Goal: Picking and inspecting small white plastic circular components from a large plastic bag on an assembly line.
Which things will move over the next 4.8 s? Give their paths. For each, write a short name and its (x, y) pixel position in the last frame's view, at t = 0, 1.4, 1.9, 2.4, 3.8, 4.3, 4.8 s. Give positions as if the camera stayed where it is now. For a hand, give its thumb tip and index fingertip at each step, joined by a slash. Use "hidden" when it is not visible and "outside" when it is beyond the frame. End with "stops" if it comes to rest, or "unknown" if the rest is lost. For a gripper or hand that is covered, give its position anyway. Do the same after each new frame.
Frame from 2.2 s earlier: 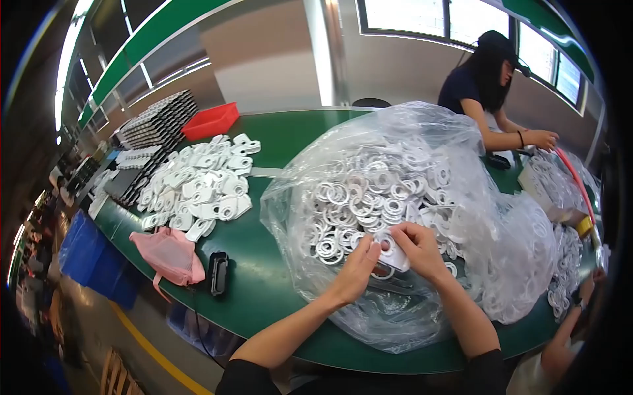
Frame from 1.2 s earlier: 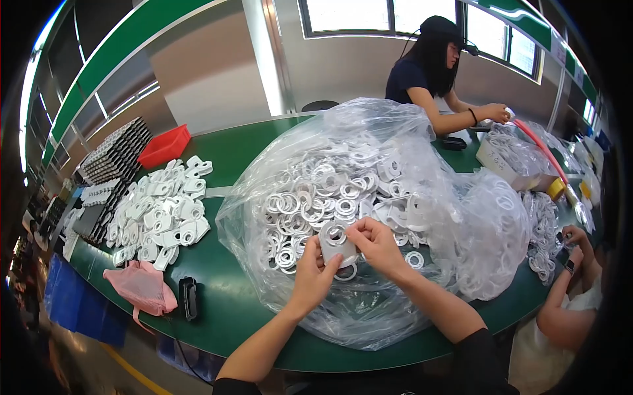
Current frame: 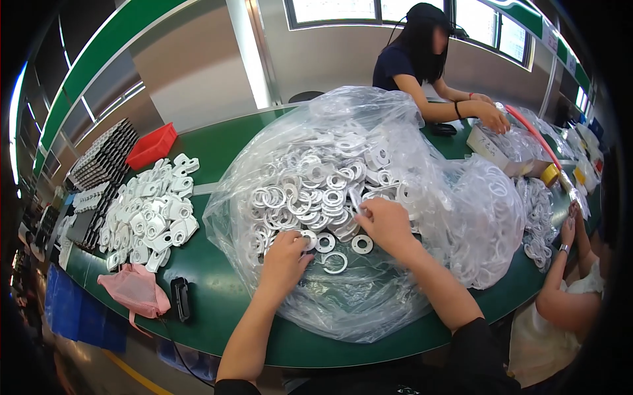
white plastic plate with round hole: (357, 202) (312, 250) (323, 252) (318, 250) (327, 261) (327, 243) (334, 260)
small white plastic ring: (307, 240) (306, 238) (322, 244) (318, 238) (334, 254) (320, 232) (332, 259)
thin white plastic ring: hidden (354, 217) (320, 238) (317, 237) (334, 254) (319, 231) (332, 259)
left hand: (309, 254)/(307, 242) (296, 235)/(309, 239) (318, 258)/(329, 238) (314, 248)/(321, 234) (330, 255)/(327, 245) (312, 242)/(317, 236) (321, 247)/(319, 252)
right hand: (359, 217)/(366, 213) (361, 229)/(363, 226) (344, 244)/(336, 233) (342, 254)/(338, 252) (338, 244)/(333, 240) (332, 227)/(329, 226) (332, 244)/(331, 242)

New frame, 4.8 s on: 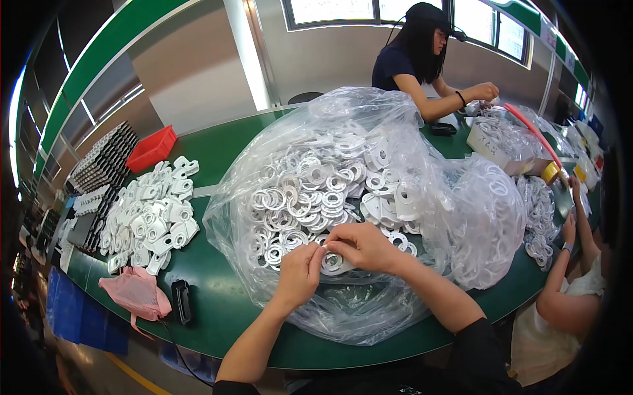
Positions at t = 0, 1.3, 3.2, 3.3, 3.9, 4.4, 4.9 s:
white plastic plate with round hole: (334, 262) (184, 234) stops
white plastic plate with round hole: hidden hidden (306, 249) (306, 249) (305, 246) (322, 250) (329, 255)
small white plastic ring: (325, 244) (325, 244) (304, 238) (303, 238) (301, 234) (320, 240) (327, 243)
thin white plastic ring: (336, 264) (336, 264) (336, 264) (336, 264) (335, 264) (332, 230) (327, 242)
left hand: (322, 249)/(320, 254) (222, 220)/(216, 209) (292, 235)/(311, 233) (291, 235)/(310, 233) (293, 239)/(305, 230) (320, 264)/(324, 235) (328, 258)/(332, 238)
right hand: (333, 247)/(331, 244) (362, 229)/(362, 224) (359, 244)/(356, 239) (353, 246)/(352, 239) (342, 279)/(346, 273) (343, 225)/(341, 227) (340, 238)/(343, 237)

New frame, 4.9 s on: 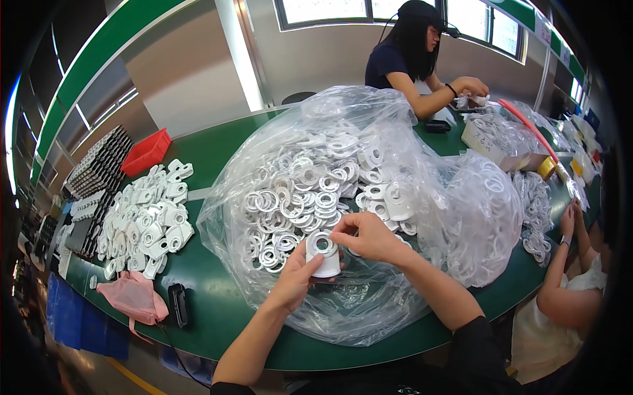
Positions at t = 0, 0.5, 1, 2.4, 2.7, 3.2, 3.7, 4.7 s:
white plastic plate with round hole: (323, 256) (329, 266) (327, 274) (327, 250) (322, 254) (177, 237) stops
white plastic plate with round hole: (398, 202) (398, 202) (398, 202) (398, 202) (398, 202) (392, 199) (382, 199) (240, 234)
small white plastic ring: (321, 244) (333, 255) (330, 263) (326, 241) (321, 244) hidden hidden hidden
thin white plastic ring: (321, 243) (333, 255) (330, 263) (326, 241) (321, 243) hidden hidden hidden
left hand: (323, 258)/(326, 239) (334, 265)/(335, 252) (317, 253)/(321, 261) (325, 259)/(316, 243) (319, 260)/(319, 245) (211, 222)/(206, 209) (308, 241)/(304, 231) (230, 226)/(234, 222)
right hand: (335, 239)/(337, 238) (332, 245)/(330, 243) (327, 245)/(331, 246) (324, 243)/(338, 237) (331, 238)/(336, 237) (393, 193)/(390, 182) (385, 195)/(385, 190) (271, 233)/(266, 203)

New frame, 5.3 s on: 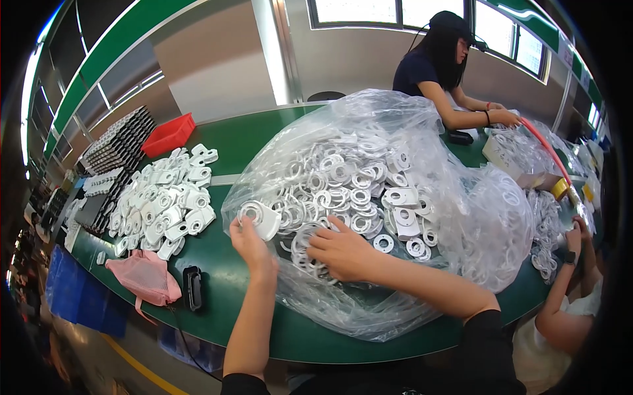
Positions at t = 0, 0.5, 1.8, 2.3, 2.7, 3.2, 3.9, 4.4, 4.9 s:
white plastic plate with round hole: (260, 220) (314, 241) (345, 250) (346, 252) (360, 264) (359, 270) (362, 264) (356, 243) (307, 222)
small white plastic ring: (251, 213) (307, 230) (343, 240) (345, 241) (362, 257) (362, 263) (356, 263) (352, 238) (293, 215)
thin white plastic ring: hidden (358, 238) (345, 239) (345, 241) (362, 257) (362, 263) (356, 263) (352, 238) (293, 215)
left hand: (244, 216)/(244, 213) (296, 226)/(311, 224) (343, 260)/(347, 238) (345, 251)/(348, 238) (356, 268)/(363, 248) (351, 257)/(351, 261) (347, 253)/(345, 259) (360, 259)/(347, 235) (298, 229)/(290, 211)
right hand: (331, 262)/(316, 253) (369, 254)/(358, 226) (368, 258)/(358, 245) (369, 258)/(356, 250) (367, 246)/(361, 243) (364, 244)/(365, 245) (361, 250)/(358, 248) (362, 231)/(364, 239) (390, 224)/(389, 214)

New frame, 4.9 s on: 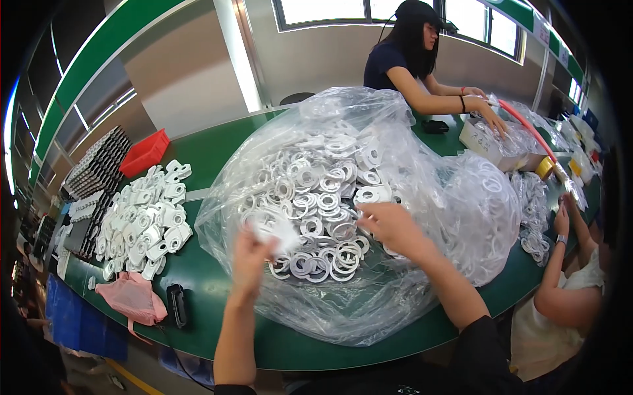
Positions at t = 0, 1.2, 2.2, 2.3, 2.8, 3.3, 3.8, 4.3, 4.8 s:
white plastic plate with round hole: hidden (374, 223) (315, 250) (319, 254) (299, 250) (332, 263) (339, 274) (338, 273) (332, 268)
small white plastic ring: hidden hidden (340, 219) (319, 241) (295, 240) (331, 252) (342, 262) (342, 264) (334, 256)
thin white plastic ring: hidden hidden hidden hidden (345, 262) (348, 244) (342, 261) (342, 264) (334, 256)
left hand: (269, 239)/(260, 221) (317, 249)/(316, 237) (304, 247)/(316, 238) (307, 248)/(320, 240) (298, 242)/(299, 238) (333, 275)/(334, 246) (339, 275)/(344, 252) (337, 271)/(340, 259) (324, 257)/(328, 260)
right hand: (363, 224)/(363, 214) (382, 219)/(377, 208) (349, 224)/(342, 216) (340, 242)/(335, 231) (343, 266)/(349, 256) (347, 234)/(341, 230) (345, 257)/(328, 251) (341, 251)/(338, 249) (342, 241)/(337, 243)

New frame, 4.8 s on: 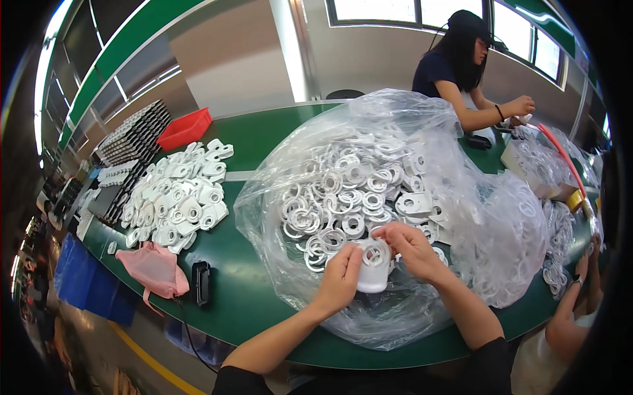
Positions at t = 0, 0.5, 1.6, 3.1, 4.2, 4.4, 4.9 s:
white plastic plate with round hole: (413, 203) (413, 203) (413, 203) (378, 246) (323, 237) (331, 236) (362, 253)
small white plastic ring: hidden hidden hidden (333, 259) (317, 225) (326, 226) (362, 241)
thin white plastic ring: hidden hidden hidden (347, 281) (347, 281) (349, 282) (365, 239)
left hand: (363, 254)/(366, 258) (359, 249)/(367, 251) (362, 267)/(361, 240) (329, 263)/(334, 252) (308, 225)/(324, 225) (315, 223)/(333, 223) (362, 261)/(361, 237)
right hand: (383, 241)/(377, 243) (379, 249)/(370, 242) (376, 257)/(376, 244) (389, 244)/(388, 239) (355, 283)/(350, 273) (357, 297)/(354, 290) (382, 238)/(377, 238)

